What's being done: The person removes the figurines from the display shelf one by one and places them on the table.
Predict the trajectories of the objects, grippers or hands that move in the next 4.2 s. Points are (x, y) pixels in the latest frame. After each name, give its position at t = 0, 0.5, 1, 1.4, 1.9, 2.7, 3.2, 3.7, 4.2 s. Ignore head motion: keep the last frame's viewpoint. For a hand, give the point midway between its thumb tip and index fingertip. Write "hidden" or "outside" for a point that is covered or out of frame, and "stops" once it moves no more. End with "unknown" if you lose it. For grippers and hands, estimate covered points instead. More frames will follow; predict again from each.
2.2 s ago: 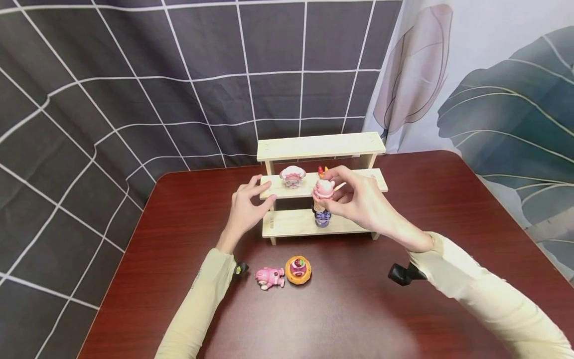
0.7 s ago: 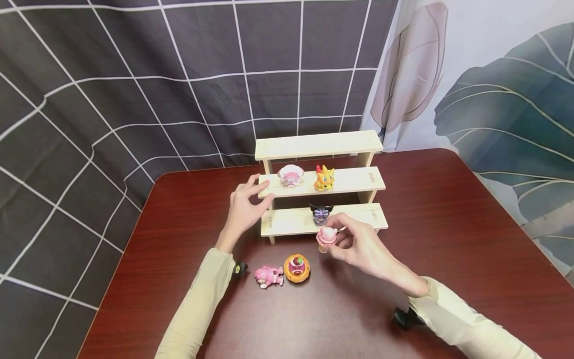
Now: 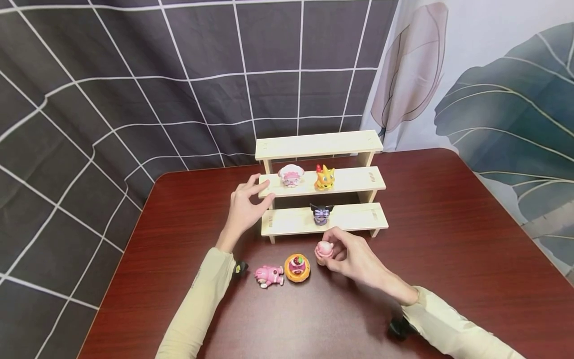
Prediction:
right hand: (326, 255) (325, 261) (326, 263) (325, 263) (331, 260) (348, 213) (342, 187) (336, 178) (331, 176)

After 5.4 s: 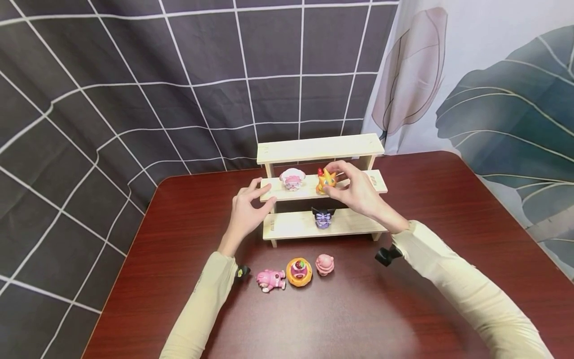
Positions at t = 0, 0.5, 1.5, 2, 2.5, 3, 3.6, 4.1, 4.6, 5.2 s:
orange cat figurine with red tail tip: (326, 182) (328, 182) (340, 193) (347, 198) (354, 205) (355, 215) (357, 231) (357, 243) (357, 249) (356, 255)
right hand: (329, 180) (331, 181) (344, 193) (351, 199) (358, 206) (359, 217) (362, 233) (362, 247) (360, 252) (359, 259)

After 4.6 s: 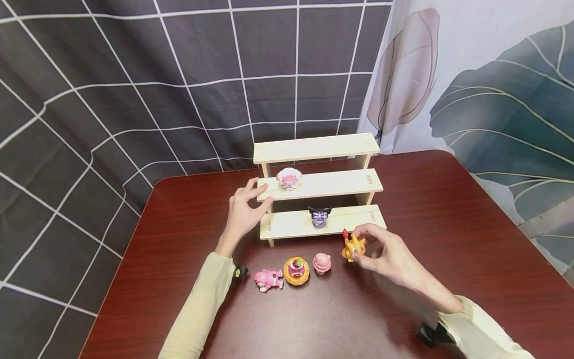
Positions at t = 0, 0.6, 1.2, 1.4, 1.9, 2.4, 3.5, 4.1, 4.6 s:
orange cat figurine with red tail tip: (353, 247) (353, 254) (349, 256) (348, 257) (346, 258) stops
right hand: (357, 250) (356, 257) (353, 259) (352, 260) (351, 261) (351, 263) (357, 240) (337, 201) (321, 187)

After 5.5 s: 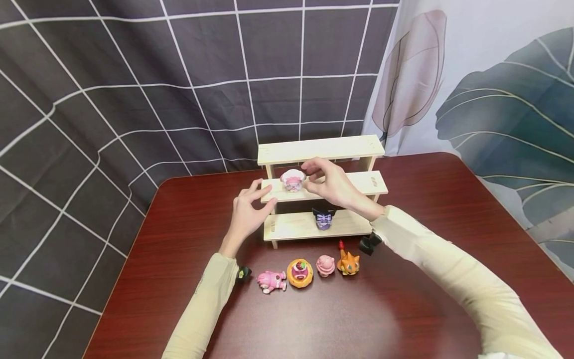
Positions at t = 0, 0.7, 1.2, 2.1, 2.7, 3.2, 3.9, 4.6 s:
white and pink figurine: (292, 179) (292, 179) (292, 179) (293, 181) (300, 182) (307, 183) (322, 187) (338, 194)
right hand: (308, 177) (299, 178) (297, 177) (295, 179) (301, 180) (308, 182) (324, 186) (340, 194)

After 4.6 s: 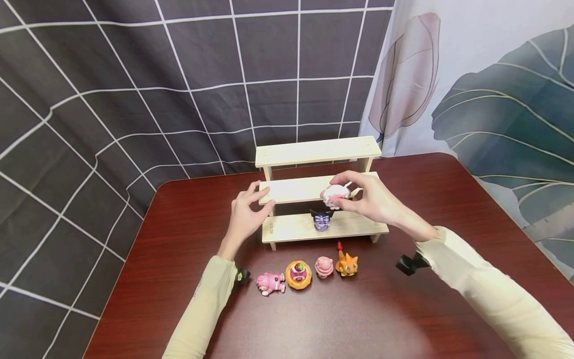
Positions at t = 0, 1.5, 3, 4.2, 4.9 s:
white and pink figurine: (335, 195) (363, 225) (372, 250) (371, 258) (370, 258)
right hand: (337, 195) (367, 226) (374, 251) (372, 258) (372, 259)

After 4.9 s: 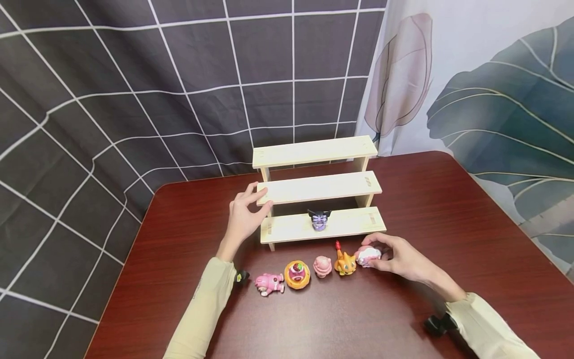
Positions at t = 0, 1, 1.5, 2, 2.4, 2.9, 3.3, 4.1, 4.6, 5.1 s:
black and purple figurine: (318, 220) (318, 220) (318, 220) (318, 220) (318, 220) (319, 220) (319, 220) (325, 221) (337, 222) (353, 225)
right hand: (369, 258) (375, 247) (362, 230) (341, 219) (332, 217) (326, 219) (323, 220) (329, 219) (342, 222) (357, 225)

